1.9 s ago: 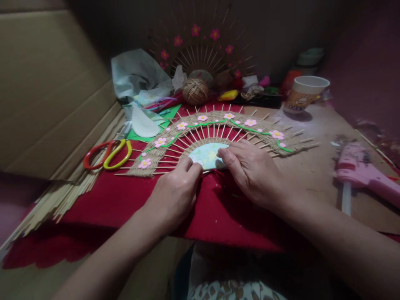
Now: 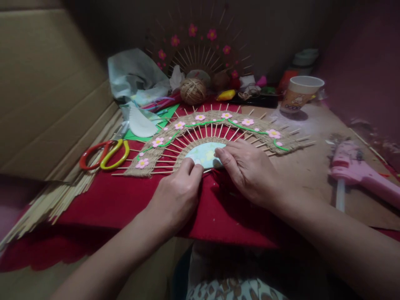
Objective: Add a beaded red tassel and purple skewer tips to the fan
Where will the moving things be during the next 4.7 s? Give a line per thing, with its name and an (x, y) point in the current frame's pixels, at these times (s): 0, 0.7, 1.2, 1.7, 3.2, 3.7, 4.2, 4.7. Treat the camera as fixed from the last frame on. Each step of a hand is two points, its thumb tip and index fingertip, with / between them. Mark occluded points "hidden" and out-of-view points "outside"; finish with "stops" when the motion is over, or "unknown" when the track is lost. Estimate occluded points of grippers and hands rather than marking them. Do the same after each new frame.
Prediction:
right hand: (216, 151)/(218, 168) (216, 152)/(217, 167) (217, 150)/(219, 166) (217, 151)/(219, 168) (217, 167)/(214, 167) (214, 165)/(215, 169) (223, 166)/(221, 171) (234, 160)/(236, 164)

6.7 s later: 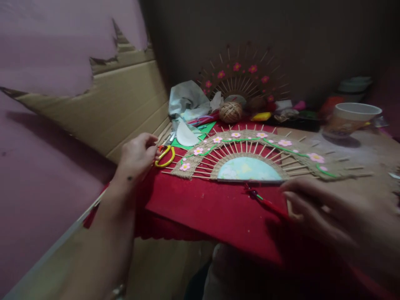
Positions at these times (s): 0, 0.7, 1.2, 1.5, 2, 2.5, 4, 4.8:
beaded red tassel: (260, 198) (256, 194) (257, 194) (260, 198) (261, 195) (251, 190) (258, 201) (264, 209)
left hand: (158, 146)/(161, 139) (165, 153)/(162, 146) (162, 156)/(155, 153) (226, 183)/(242, 172) (254, 187)/(246, 192) (240, 173)/(244, 177) (242, 173)/(243, 176) (243, 172)/(241, 173)
right hand: (290, 197)/(284, 199) (257, 183)/(258, 192) (259, 190)/(264, 202) (302, 182)/(283, 197) (270, 192)/(260, 192) (253, 189)/(254, 191) (263, 190)/(261, 194) (268, 160)/(259, 157)

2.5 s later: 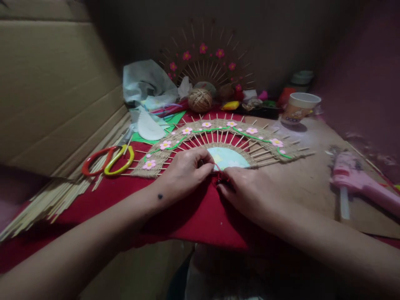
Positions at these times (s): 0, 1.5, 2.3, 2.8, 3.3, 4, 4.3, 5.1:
beaded red tassel: (221, 182) (229, 194) (234, 202) (232, 201) (233, 202) stops
scissors with red and yellow handles: (118, 151) (118, 151) (118, 151) (118, 151) (121, 149) (78, 136) (77, 144) (169, 186)
left hand: (210, 166)/(215, 170) (212, 166)/(213, 169) (213, 165)/(211, 166) (217, 165)/(216, 163) (116, 157)/(111, 153) (72, 145)/(66, 140) (111, 155)/(99, 164) (164, 199)/(156, 192)
right hand: (224, 181)/(226, 182) (233, 181)/(231, 185) (237, 150)/(228, 147) (218, 167)/(216, 171) (223, 166)/(226, 170) (227, 165)/(230, 167) (229, 164)/(231, 166) (227, 170)/(226, 172)

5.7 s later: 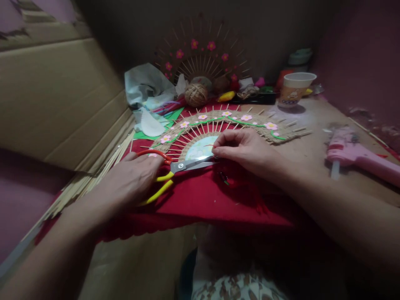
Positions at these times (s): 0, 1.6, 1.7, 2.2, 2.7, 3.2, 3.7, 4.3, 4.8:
woven fan with pink flowers and pale blue center: (209, 132) (209, 132) (209, 132) (209, 132) (209, 132) (209, 132) (204, 126) (206, 116) (242, 67)
beaded red tassel: (227, 182) (227, 183) (227, 182) (226, 180) (226, 180) (226, 180) (226, 180) (233, 171) (244, 155)
scissors with red and yellow handles: (168, 170) hidden (162, 163) (114, 161) (115, 161) (108, 166) stops
right hand: (215, 153)/(214, 154) (216, 148)/(218, 150) (218, 145)/(220, 146) (158, 273)/(174, 266) (226, 175)/(220, 171) (239, 152)/(238, 146) (235, 143)/(234, 137) (222, 127)/(222, 131) (287, 93)/(274, 108)

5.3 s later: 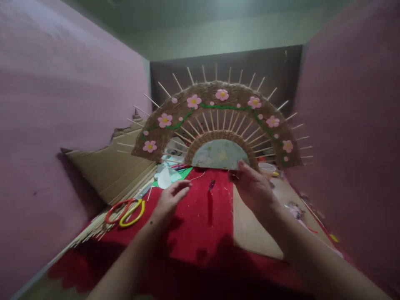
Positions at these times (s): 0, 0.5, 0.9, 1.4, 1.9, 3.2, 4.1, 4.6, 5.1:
woven fan with pink flowers and pale blue center: (220, 122) (228, 127) (229, 133) (228, 134) (224, 142) (226, 143) (220, 135) (222, 147) (223, 147)
beaded red tassel: (211, 195) (220, 187) (220, 193) (218, 188) (229, 198) (224, 192) (216, 187) (217, 188) (217, 192)
left hand: (188, 187)/(189, 183) (225, 193)/(229, 194) (223, 199)/(225, 205) (207, 190)/(213, 182) (235, 177)/(238, 178) (150, 233)/(153, 234) (209, 162)/(206, 167) (211, 169)/(208, 175) (213, 173)/(210, 180)
right hand: (239, 162)/(238, 160) (237, 164)/(238, 163) (241, 164)/(238, 166) (241, 165)/(238, 166) (235, 176)/(236, 174) (242, 169)/(237, 169) (222, 173)/(223, 166) (217, 175)/(218, 171) (228, 170)/(229, 168)

